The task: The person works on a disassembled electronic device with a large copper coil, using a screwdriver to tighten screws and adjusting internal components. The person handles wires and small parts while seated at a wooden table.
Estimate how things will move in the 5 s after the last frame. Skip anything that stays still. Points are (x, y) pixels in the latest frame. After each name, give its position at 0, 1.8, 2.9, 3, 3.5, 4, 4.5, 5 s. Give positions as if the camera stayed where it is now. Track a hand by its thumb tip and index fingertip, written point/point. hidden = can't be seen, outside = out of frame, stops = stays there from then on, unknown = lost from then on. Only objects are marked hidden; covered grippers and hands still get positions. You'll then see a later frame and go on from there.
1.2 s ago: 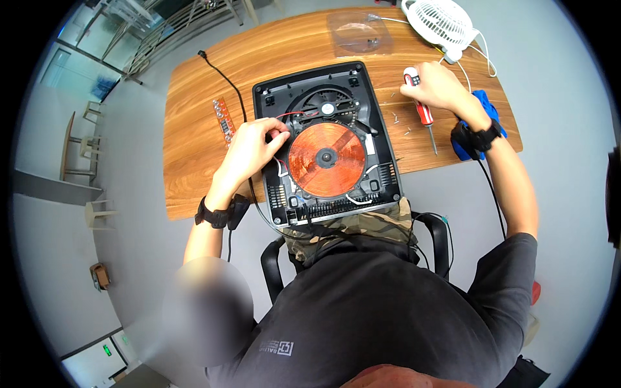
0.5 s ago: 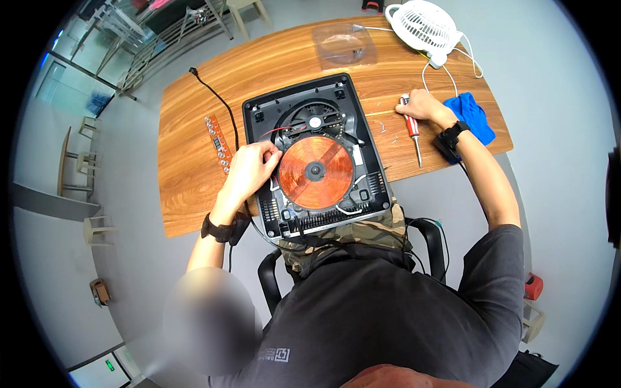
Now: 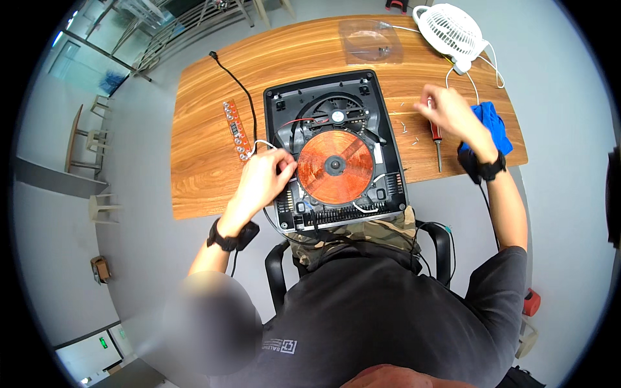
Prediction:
left hand: (294, 166)/(288, 165) (313, 212)/(299, 204) (312, 215)/(313, 207) (312, 216)/(313, 208) (317, 215)/(311, 210) (317, 216)/(316, 209) (322, 218)/(314, 213) (314, 220)/(312, 211)
right hand: (416, 107)/(428, 103) (371, 143)/(366, 134) (375, 141)/(369, 133) (374, 141)/(369, 133) (375, 141)/(371, 133) (376, 140)/(371, 134) (378, 143)/(375, 137) (372, 143)/(373, 135)

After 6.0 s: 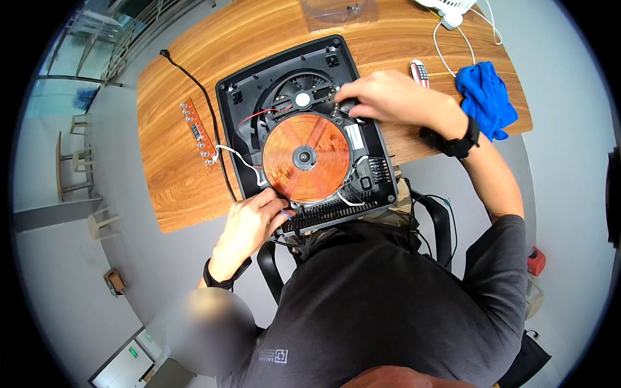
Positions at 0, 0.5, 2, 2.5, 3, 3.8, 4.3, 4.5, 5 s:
red and white screwdriver: (420, 76) (421, 97) (462, 88) (460, 89) (459, 86) (323, 58) (309, 74) (311, 72) (339, 59)
small silver screw: (381, 70) (381, 70) hidden hidden hidden (298, 112) (303, 117) (305, 117) hidden
left hand: (289, 216)/(283, 208) (274, 218)/(278, 205) (361, 74)/(359, 73) (373, 89)/(376, 84) (377, 89)/(377, 84) (299, 116)/(297, 114) (302, 122)/(298, 121) (305, 121)/(300, 121) (323, 114)/(317, 109)
right hand: (354, 111)/(347, 99) (420, 89)/(442, 95) (456, 95)/(462, 87) (454, 96)/(460, 88) (450, 92)/(457, 81) (310, 81)/(327, 57) (293, 98)/(310, 74) (296, 97)/(314, 74) (320, 84)/(342, 65)

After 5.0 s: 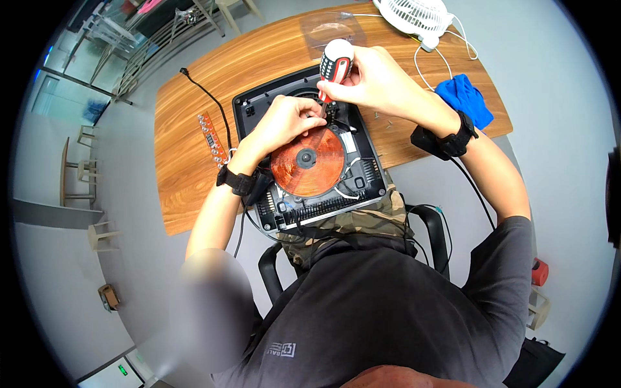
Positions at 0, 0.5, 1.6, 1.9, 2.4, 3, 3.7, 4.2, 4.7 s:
red and white screwdriver: (333, 74) (334, 78) (329, 88) (330, 90) (332, 89) (327, 91) (328, 89) (333, 95) (334, 90)
left hand: (321, 124)/(317, 122) (331, 124)/(325, 121) (332, 128)/(331, 123) (331, 129)/(331, 124) (329, 126)/(330, 120) (332, 132)/(333, 125) (333, 121)/(328, 109) (330, 120)/(327, 109) (341, 117)/(328, 108)
right hand: (319, 90)/(335, 79) (330, 84)/(336, 61) (324, 99)/(328, 74) (323, 103)/(332, 77) (324, 102)/(337, 77) (318, 103)/(329, 79) (319, 99)/(326, 76) (333, 98)/(328, 76) (325, 90)/(335, 66)

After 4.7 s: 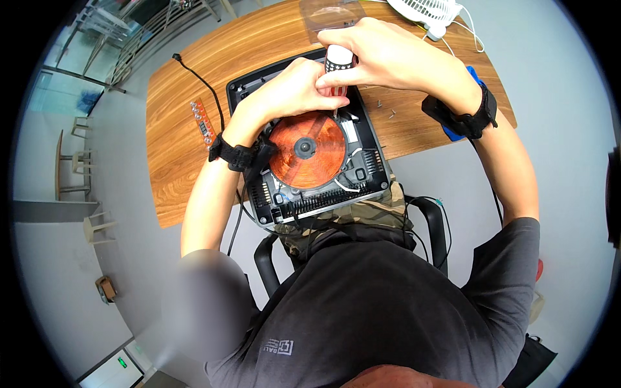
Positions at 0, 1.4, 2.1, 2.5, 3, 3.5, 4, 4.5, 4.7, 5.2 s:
left hand: (344, 105)/(331, 95) (327, 115)/(328, 108) stops
right hand: (329, 75)/(341, 50) (328, 63)/(326, 47) (323, 71)/(332, 50) (329, 67)/(338, 54) (328, 69)/(328, 51) (329, 69)/(328, 53) (332, 72)/(332, 53) (335, 76)/(331, 57) (335, 76)/(333, 59) (324, 81)/(338, 62)

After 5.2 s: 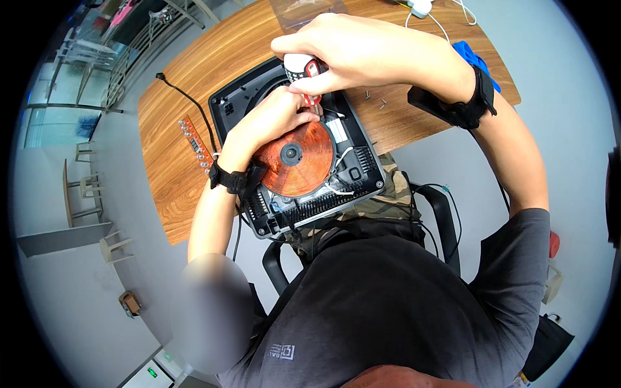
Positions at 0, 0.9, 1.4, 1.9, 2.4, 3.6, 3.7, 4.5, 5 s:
left hand: (316, 118)/(312, 110) (317, 110)/(306, 98) (321, 100)/(310, 83) (324, 99)/(309, 85) (320, 99)/(306, 94) (325, 102)/(304, 87) (325, 102)/(304, 87) (321, 98)/(303, 86) (324, 97)/(300, 86)

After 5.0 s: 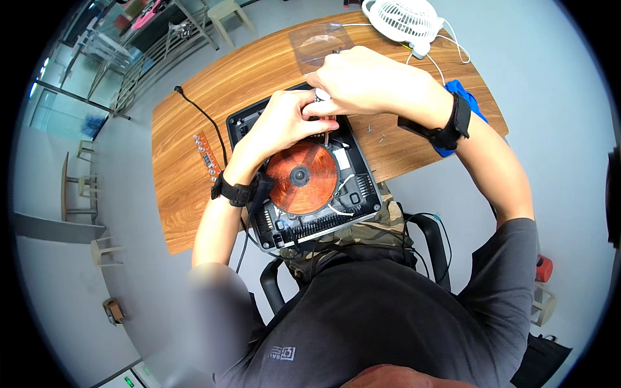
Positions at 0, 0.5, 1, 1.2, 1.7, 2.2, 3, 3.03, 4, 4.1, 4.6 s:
red and white screwdriver: (324, 109) (318, 110) (320, 114) (319, 113) (333, 102) (335, 100) (336, 102) (336, 102) (329, 112) stops
left hand: (334, 127)/(314, 116) (333, 132)/(322, 118) (329, 133)/(318, 124) (326, 135)/(321, 122) (312, 148)/(314, 140) stops
right hand: (313, 110)/(328, 90) (308, 112)/(323, 93) (313, 115)/(318, 96) (308, 113)/(320, 91) (327, 90)/(336, 68) (329, 89)/(337, 67) (330, 89)/(335, 66) (331, 90)/(335, 67) (317, 105)/(331, 85) stops

